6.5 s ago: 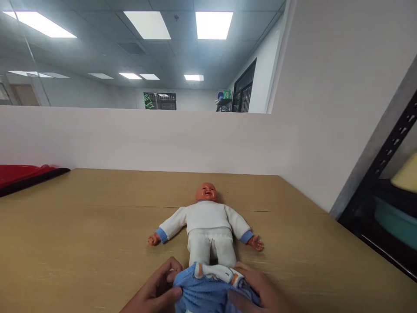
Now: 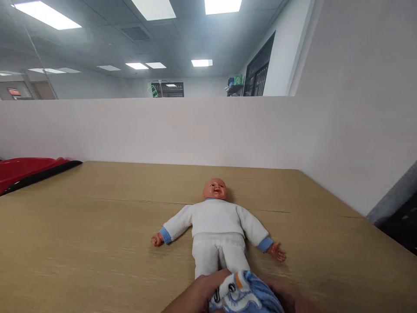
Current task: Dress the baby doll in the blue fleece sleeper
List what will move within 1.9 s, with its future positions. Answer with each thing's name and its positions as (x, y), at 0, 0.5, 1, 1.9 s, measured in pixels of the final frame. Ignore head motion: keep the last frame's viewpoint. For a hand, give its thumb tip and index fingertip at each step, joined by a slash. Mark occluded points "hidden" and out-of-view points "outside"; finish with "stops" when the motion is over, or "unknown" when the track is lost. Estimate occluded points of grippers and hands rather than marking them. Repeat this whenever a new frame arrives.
blue fleece sleeper: (244, 295) (241, 297) (232, 279) (220, 256)
left hand: outside/(252, 287) outside/(217, 295) (207, 257)/(205, 241) (199, 224)/(203, 216)

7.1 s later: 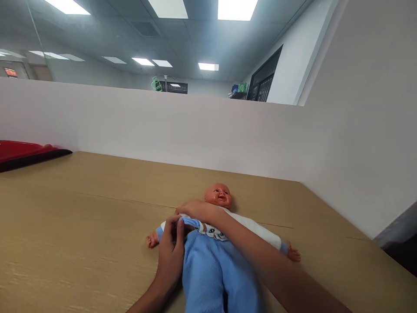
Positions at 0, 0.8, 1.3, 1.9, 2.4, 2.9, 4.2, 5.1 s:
baby doll in white outfit: (214, 235) (209, 240) (214, 242) (219, 244) (218, 245) (223, 243) (224, 249) (230, 252)
blue fleece sleeper: (216, 268) (207, 269) (211, 270) (215, 269) (213, 269) (215, 268) (217, 272) (234, 284)
left hand: (183, 219)/(186, 223) (182, 206)/(182, 211) (201, 208)/(201, 212) (201, 234)/(196, 218) (190, 233)/(193, 220) (197, 235)/(204, 213) unknown
right hand: (181, 221)/(176, 219) (190, 215)/(184, 222) (205, 211)/(206, 213) (208, 210)/(211, 215) (220, 208)/(223, 211) (213, 206)/(215, 216) (256, 259)/(252, 260) (305, 312)/(298, 291)

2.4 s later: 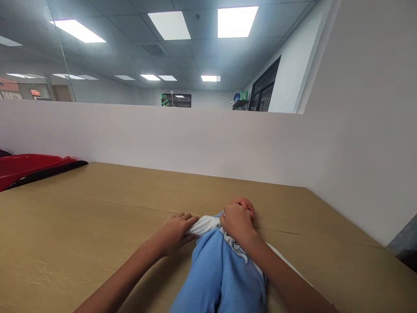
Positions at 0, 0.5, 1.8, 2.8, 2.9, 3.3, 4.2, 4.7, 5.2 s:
baby doll in white outfit: (225, 248) (229, 246) (231, 252) (237, 255) (241, 256) (244, 252) (238, 259) (231, 243) (235, 241)
blue fleece sleeper: (222, 273) (223, 271) (226, 275) (242, 287) (245, 288) (250, 282) (241, 303) (236, 281) (237, 276)
left hand: (199, 236)/(201, 225) (206, 239)/(211, 218) unknown
right hand: (226, 214)/(229, 217) (219, 211)/(221, 221) (262, 263)/(259, 264) outside/(306, 295) (310, 283)/(305, 266) (275, 260)/(283, 246) (275, 248)/(275, 256) unknown

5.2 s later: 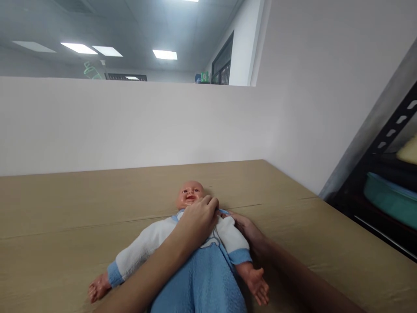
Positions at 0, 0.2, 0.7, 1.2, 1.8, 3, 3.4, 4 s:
baby doll in white outfit: (194, 241) (196, 242) (197, 241) (191, 239) (192, 235) (194, 232) (180, 226) (165, 220)
blue fleece sleeper: (201, 280) (200, 280) (203, 277) (194, 275) (192, 268) (199, 265) (154, 261) (130, 271)
left hand: (213, 213)/(217, 213) (211, 213)/(217, 213) (205, 213)/(210, 210) (221, 211)/(222, 202) (212, 190)/(207, 189) (212, 193)/(209, 192) unknown

